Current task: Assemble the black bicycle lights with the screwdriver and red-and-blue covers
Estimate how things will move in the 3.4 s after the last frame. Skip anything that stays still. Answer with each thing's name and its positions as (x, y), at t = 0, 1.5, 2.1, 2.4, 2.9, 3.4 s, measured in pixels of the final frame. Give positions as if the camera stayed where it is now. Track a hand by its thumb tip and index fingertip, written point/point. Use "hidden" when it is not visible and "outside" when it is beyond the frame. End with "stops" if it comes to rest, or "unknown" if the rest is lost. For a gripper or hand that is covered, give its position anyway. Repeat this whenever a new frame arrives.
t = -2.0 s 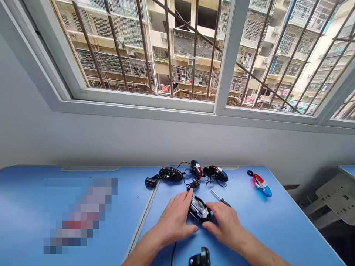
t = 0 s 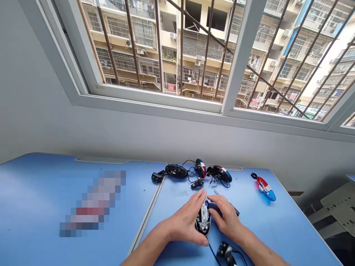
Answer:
left hand: (205, 249)/(207, 192) (208, 237)/(213, 196) (209, 238)/(213, 203) (210, 240)/(214, 202) (210, 241)/(214, 200) (210, 242)/(214, 198)
right hand: (213, 210)/(207, 199) (215, 203)/(207, 205) (214, 200)/(211, 206) (214, 200)/(210, 207) (215, 200)/(211, 207) (217, 201)/(214, 205)

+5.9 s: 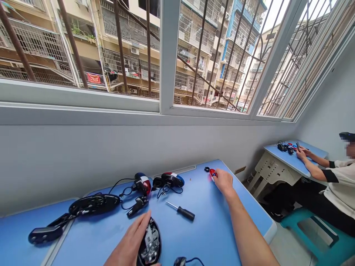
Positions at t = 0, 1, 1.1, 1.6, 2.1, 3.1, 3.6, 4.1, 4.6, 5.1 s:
black bicycle light, open, with wired switch: (150, 242) (154, 243) (153, 244) (148, 251) (143, 251) (148, 241) (149, 237) (150, 239) (150, 240) (145, 240)
left hand: (147, 257)/(148, 212) outside/(151, 211) outside/(150, 210) outside/(150, 214) outside/(148, 217) unknown
right hand: (217, 175)/(214, 177) (207, 173)/(204, 172) (195, 182)/(193, 182) (161, 254)/(157, 237) outside/(153, 236) (166, 240)/(158, 223) (163, 247)/(152, 223) (163, 248)/(154, 233) (162, 249)/(154, 231) (171, 237)/(163, 216)

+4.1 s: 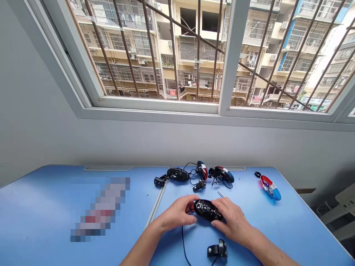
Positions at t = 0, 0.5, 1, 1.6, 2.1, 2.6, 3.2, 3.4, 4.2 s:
black bicycle light, open, with wired switch: (208, 211) (208, 211) (206, 209) (207, 209) (207, 201) (212, 205) (213, 207) (215, 210) (232, 213)
left hand: (194, 222)/(202, 207) (196, 221)/(203, 202) (201, 217)/(203, 208) (204, 218)/(207, 204) (205, 211)/(209, 196) (209, 218)/(214, 201) (214, 217)/(213, 200) (217, 223)/(215, 200) (219, 237)/(222, 203)
right hand: (216, 223)/(210, 207) (216, 223)/(210, 206) (227, 216)/(222, 196) outside/(219, 244) (225, 226)/(223, 217) (216, 210)/(215, 203) (223, 210)/(218, 203) (224, 207)/(221, 202) (238, 208)/(235, 199)

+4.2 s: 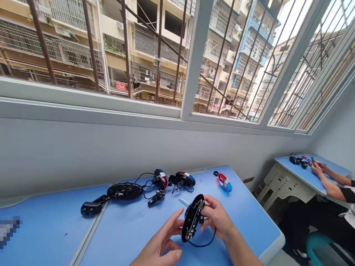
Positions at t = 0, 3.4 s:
black bicycle light, open, with wired switch: (192, 217) (214, 184)
right hand: (199, 211)/(196, 203) (218, 193)/(212, 186)

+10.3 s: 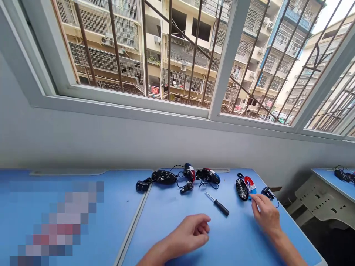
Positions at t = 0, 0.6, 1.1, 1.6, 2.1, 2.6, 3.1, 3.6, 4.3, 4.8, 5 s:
black bicycle light with cover and wired switch: (210, 176) (209, 177) (213, 179) (214, 190) (201, 221) (197, 234) (189, 197) (190, 197) (190, 201) stops
left hand: (206, 242)/(213, 226) (204, 244)/(214, 230) (204, 242)/(214, 227) (195, 205)/(195, 194) (196, 238)/(211, 215) (189, 259)/(206, 230) (184, 218)/(191, 195) (191, 210)/(194, 194) (191, 212)/(193, 197) (190, 210)/(191, 195) (189, 207)/(190, 194)
right hand: (253, 199)/(247, 195) (211, 174)/(210, 171) (213, 175)/(212, 174) (217, 180)/(214, 189) (202, 208)/(203, 214) (212, 195)/(209, 194) unknown

